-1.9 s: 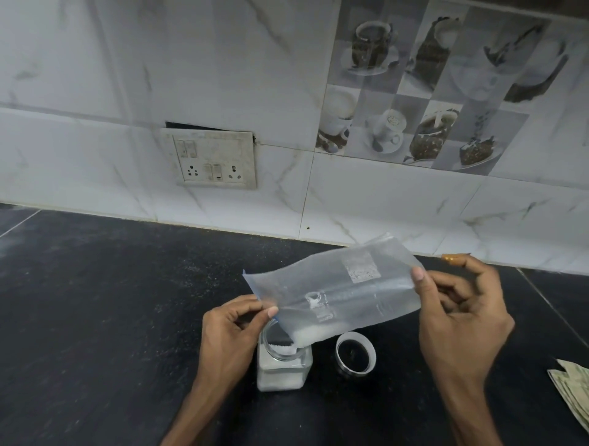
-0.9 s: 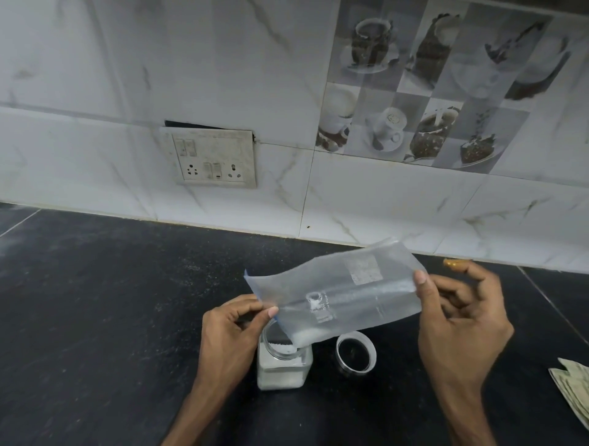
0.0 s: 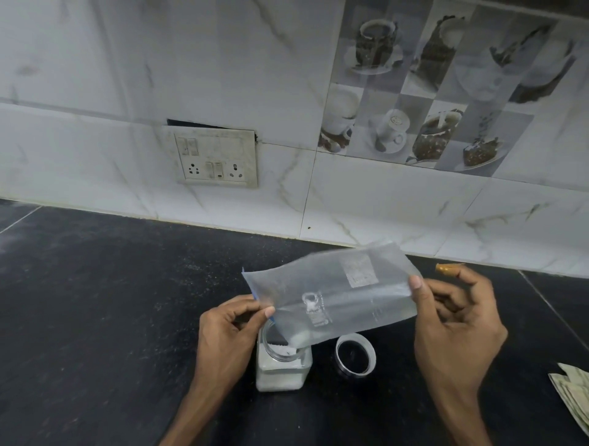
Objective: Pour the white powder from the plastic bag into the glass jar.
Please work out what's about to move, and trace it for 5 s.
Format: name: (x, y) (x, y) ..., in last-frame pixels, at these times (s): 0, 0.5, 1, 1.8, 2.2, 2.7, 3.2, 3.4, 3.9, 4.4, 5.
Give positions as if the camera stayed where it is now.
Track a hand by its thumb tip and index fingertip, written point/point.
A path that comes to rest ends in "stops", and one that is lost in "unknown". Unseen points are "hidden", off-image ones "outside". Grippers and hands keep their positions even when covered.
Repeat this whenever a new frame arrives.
clear plastic zip bag: (335, 293) (334, 293) (332, 293) (334, 298) (335, 296) (330, 291) (333, 300) (332, 311) (331, 300) stops
right hand: (414, 276)/(441, 264) (415, 277)/(440, 266) (410, 277)/(433, 265) (415, 276)/(439, 264) (417, 272)/(445, 265) (406, 283)/(432, 265) (392, 311)/(407, 273) (392, 327)/(392, 319) (383, 343)/(387, 316) (376, 328)/(389, 314) (381, 326)/(395, 313)

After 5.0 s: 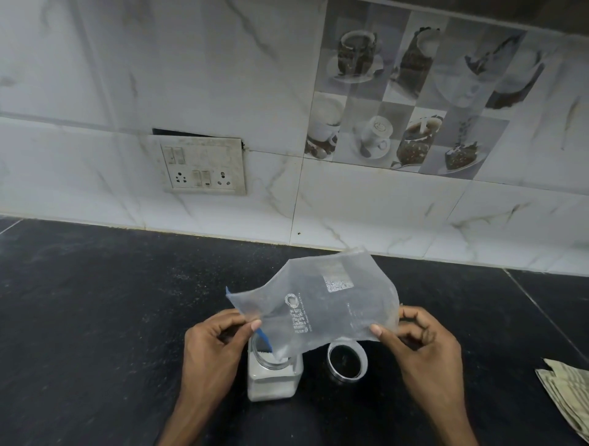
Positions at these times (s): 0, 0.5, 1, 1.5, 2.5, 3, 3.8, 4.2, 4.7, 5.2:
clear plastic zip bag: (318, 302) (319, 307) (321, 306) (318, 305) (316, 305) (317, 304) (315, 300) (311, 303) (306, 293) (311, 300)
left hand: (259, 325)/(263, 320) (258, 326)/(262, 320) (257, 326)/(263, 321) (256, 323)/(262, 319) (257, 322)/(262, 317) (258, 321)/(263, 318) (254, 319)/(261, 317) (251, 320)/(255, 315) stops
right hand: (368, 330)/(382, 316) (368, 332)/(389, 318) (371, 331)/(385, 314) (364, 332)/(398, 316) (363, 328)/(385, 315) (361, 330)/(387, 303) (363, 309)/(387, 289) (358, 307)/(381, 287) (353, 305)/(373, 286) (355, 300)/(376, 280)

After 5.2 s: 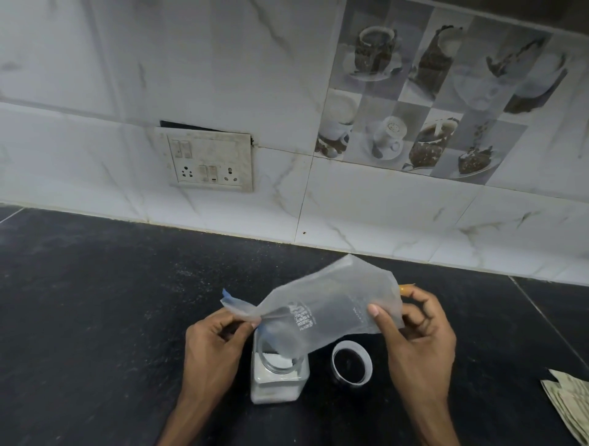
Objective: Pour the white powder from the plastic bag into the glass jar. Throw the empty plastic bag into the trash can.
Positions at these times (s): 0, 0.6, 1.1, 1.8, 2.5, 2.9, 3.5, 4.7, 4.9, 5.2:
clear plastic zip bag: (322, 305) (319, 303) (318, 302) (320, 306) (324, 308) (323, 306) (323, 301) (294, 347) (288, 315) (274, 315)
left hand: (255, 322)/(263, 319) (257, 323)/(264, 317) (256, 322)/(264, 316) (259, 324)/(265, 313) (261, 325)/(267, 321) (268, 273)/(269, 275) (282, 285)/(233, 195) (278, 329)/(273, 322) (264, 332)/(227, 244) (271, 356)/(256, 309)
right hand: (369, 307)/(392, 288) (365, 311)/(387, 292) (366, 313)/(387, 293) (366, 317)/(391, 294) (375, 320)/(401, 296) (386, 321)/(423, 288) (382, 295)/(383, 289) (294, 350)/(293, 298) (308, 320)/(307, 314) (294, 324)/(287, 305)

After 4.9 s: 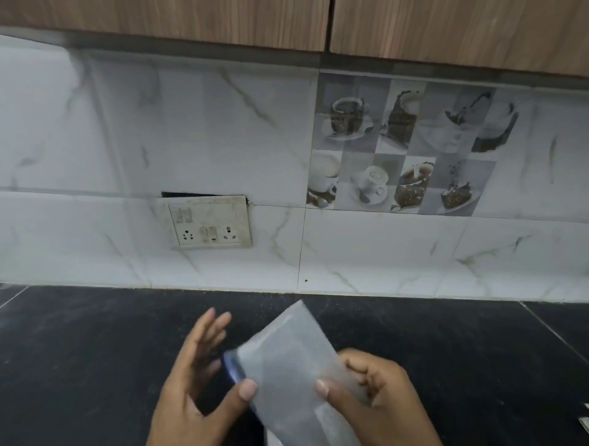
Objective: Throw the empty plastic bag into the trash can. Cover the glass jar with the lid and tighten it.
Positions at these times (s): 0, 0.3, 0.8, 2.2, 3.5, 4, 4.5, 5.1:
clear plastic zip bag: (294, 382) (281, 381) (235, 443) outside hidden hidden hidden hidden
round metal jar lid: (377, 428) (377, 428) (377, 428) (377, 428) (377, 428) (377, 428) (358, 390) (294, 408)
left hand: (271, 406)/(229, 313) (282, 429)/(263, 375) (214, 430)/(211, 441) outside (228, 418)/(228, 414) (342, 440)/(308, 380) (340, 443)/(283, 372) outside/(276, 380)
right hand: (315, 385)/(313, 378) (302, 389)/(293, 368) (259, 435)/(266, 432) outside outside/(284, 442) outside/(353, 389) (336, 398)/(351, 353) (281, 438)/(294, 382)

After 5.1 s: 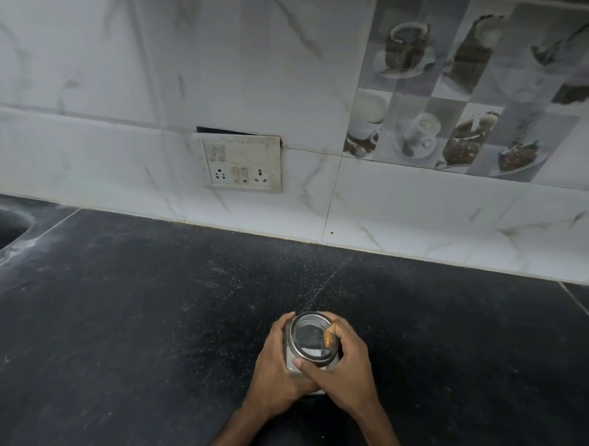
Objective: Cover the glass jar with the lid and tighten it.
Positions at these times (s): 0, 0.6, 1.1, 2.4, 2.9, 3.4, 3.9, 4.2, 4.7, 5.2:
left hand: (332, 383)/(296, 314) (328, 382)/(299, 314) (329, 386)/(301, 313) (328, 387)/(300, 312) (329, 383)/(302, 311) (329, 383)/(304, 310) (328, 384)/(307, 312) (327, 383)/(309, 314) (326, 365)/(303, 305) (330, 370)/(298, 297)
right hand: (297, 361)/(313, 317) (296, 368)/(311, 327) (305, 360)/(312, 320) (292, 363)/(313, 298) (322, 357)/(285, 319) (295, 360)/(293, 304) (293, 350)/(299, 311) (303, 357)/(290, 308) (285, 335)/(295, 318) (272, 342)/(296, 305)

